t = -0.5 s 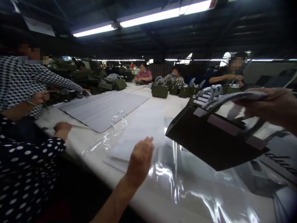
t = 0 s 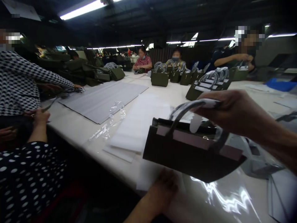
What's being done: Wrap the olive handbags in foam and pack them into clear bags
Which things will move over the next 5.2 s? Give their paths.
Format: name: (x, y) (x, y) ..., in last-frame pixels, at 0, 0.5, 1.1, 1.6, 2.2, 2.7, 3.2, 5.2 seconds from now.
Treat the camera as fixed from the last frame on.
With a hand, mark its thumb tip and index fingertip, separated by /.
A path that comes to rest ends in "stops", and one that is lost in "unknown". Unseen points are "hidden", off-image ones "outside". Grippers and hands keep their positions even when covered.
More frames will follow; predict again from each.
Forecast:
olive handbag: (193, 151) (171, 156) (162, 155) (158, 141) (158, 141) (158, 141) (158, 141) (161, 159)
white foam sheet: (151, 177) (146, 183) (144, 185) hidden hidden hidden hidden (173, 204)
white foam sheet: (137, 124) (137, 124) (137, 124) (137, 124) (149, 114) (154, 97) (161, 101) (182, 156)
left hand: (175, 192)/(176, 188) (176, 198)/(178, 189) (171, 189)/(175, 178) unknown
right hand: (193, 111)/(199, 114) (170, 125)/(174, 126) (169, 132)/(174, 136) (176, 100)/(172, 102) (158, 96)/(157, 97) (152, 100)/(151, 101) (164, 96)/(158, 97) (172, 110)/(173, 116)

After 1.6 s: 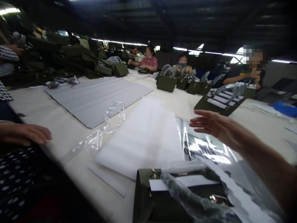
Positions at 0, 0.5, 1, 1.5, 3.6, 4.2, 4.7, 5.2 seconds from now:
olive handbag: (183, 201) (183, 201) (183, 201) (183, 201) (183, 216) (204, 220) (218, 210) (225, 209)
white foam sheet: (142, 136) (158, 128) (179, 113) (197, 127) outside (195, 150) (235, 152) (257, 158)
right hand: (206, 121)/(195, 120) (173, 107)/(170, 107) (178, 120)/(173, 119) (211, 122)/(191, 118) (213, 143)/(207, 149) (203, 133)/(201, 141) (252, 152)/(246, 157) outside

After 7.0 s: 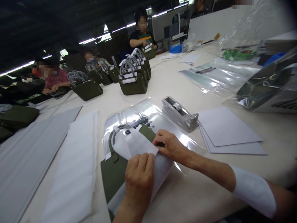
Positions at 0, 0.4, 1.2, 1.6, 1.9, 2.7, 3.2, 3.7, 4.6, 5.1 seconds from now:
white foam sheet: (157, 177) (157, 175) (152, 174) (155, 171) (156, 171) (133, 191) (132, 192) (131, 194) (128, 193) (140, 186)
white foam sheet: (135, 145) (135, 145) (130, 149) (129, 149) (128, 148) (124, 150) (123, 150) (122, 150) (123, 151) (116, 150)
piece of clear tape: hidden hidden hidden (188, 114) (198, 120) (143, 158) (142, 159) (150, 162) hidden hidden
left hand: (152, 161)/(154, 160) (153, 158)/(156, 157) (158, 177)/(153, 160) (156, 176)/(152, 160) (154, 178)/(151, 163) (151, 181)/(149, 163) (151, 182)/(150, 162) (151, 181)/(149, 159) (151, 185)/(158, 173) (105, 170)/(109, 158)
right hand: (156, 147)/(155, 149) (156, 143)/(153, 144) (193, 101)/(192, 102) (184, 110)/(189, 111) (196, 118)/(202, 121) (142, 154)/(147, 159) (143, 159)/(147, 162) (149, 162)/(153, 151) (134, 153)/(130, 144) (118, 153)/(116, 140)

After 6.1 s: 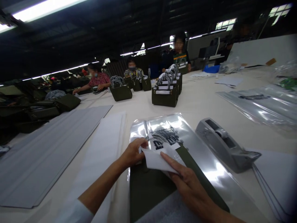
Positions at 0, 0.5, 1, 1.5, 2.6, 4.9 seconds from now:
white foam sheet: (167, 212) (167, 212) (167, 212) (167, 212) outside outside
white foam sheet: (160, 160) (159, 169) (157, 177) (163, 171) (168, 174) (165, 175)
left hand: (148, 151)/(150, 148) (148, 146)/(151, 148) (149, 177)/(154, 164) outside (138, 212)/(141, 215) outside
right hand: (169, 171)/(161, 152) (170, 181)/(158, 161) (175, 196)/(152, 171) (161, 198)/(152, 192) outside unknown

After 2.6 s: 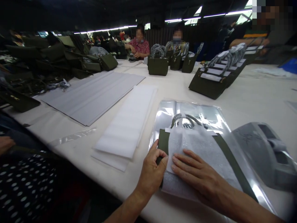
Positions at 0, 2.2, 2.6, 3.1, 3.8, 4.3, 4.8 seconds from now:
white foam sheet: (190, 184) (194, 185) (185, 183) (184, 183) (195, 183) (195, 183) (190, 187)
white foam sheet: (195, 149) (191, 148) (191, 148) (191, 148) (191, 148) (191, 148) (194, 141)
piece of clear tape: hidden hidden (174, 168) (172, 167) (181, 172) hidden hidden
left hand: (166, 158)/(167, 161) (165, 178)/(171, 169) (163, 179)/(168, 169) (163, 177)/(168, 170) (161, 177)/(175, 175) (158, 181)/(179, 188) (161, 182)/(178, 188)

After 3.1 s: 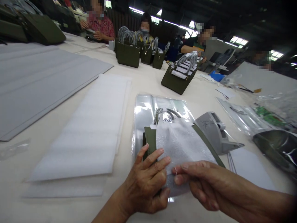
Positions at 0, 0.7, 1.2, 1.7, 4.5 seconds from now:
olive handbag: (179, 152) (179, 152) (179, 152) (185, 157) outside
white foam sheet: (179, 181) (187, 177) (187, 177) (188, 185) outside
white foam sheet: (179, 142) (179, 142) (179, 142) (184, 136) outside
piece of clear tape: (173, 172) (181, 174) hidden hidden hidden
clear plastic bag with black print: (165, 127) (165, 127) (165, 127) (165, 127) (170, 131)
left hand: (165, 188)/(169, 177) (160, 188)/(176, 180) (158, 195)/(184, 194) (162, 195)/(183, 194) (176, 167)/(175, 169)
right hand: (181, 164)/(178, 179) (202, 185)/(193, 191) (186, 213)/(172, 169) (191, 155)/(170, 132) (284, 196)/outside

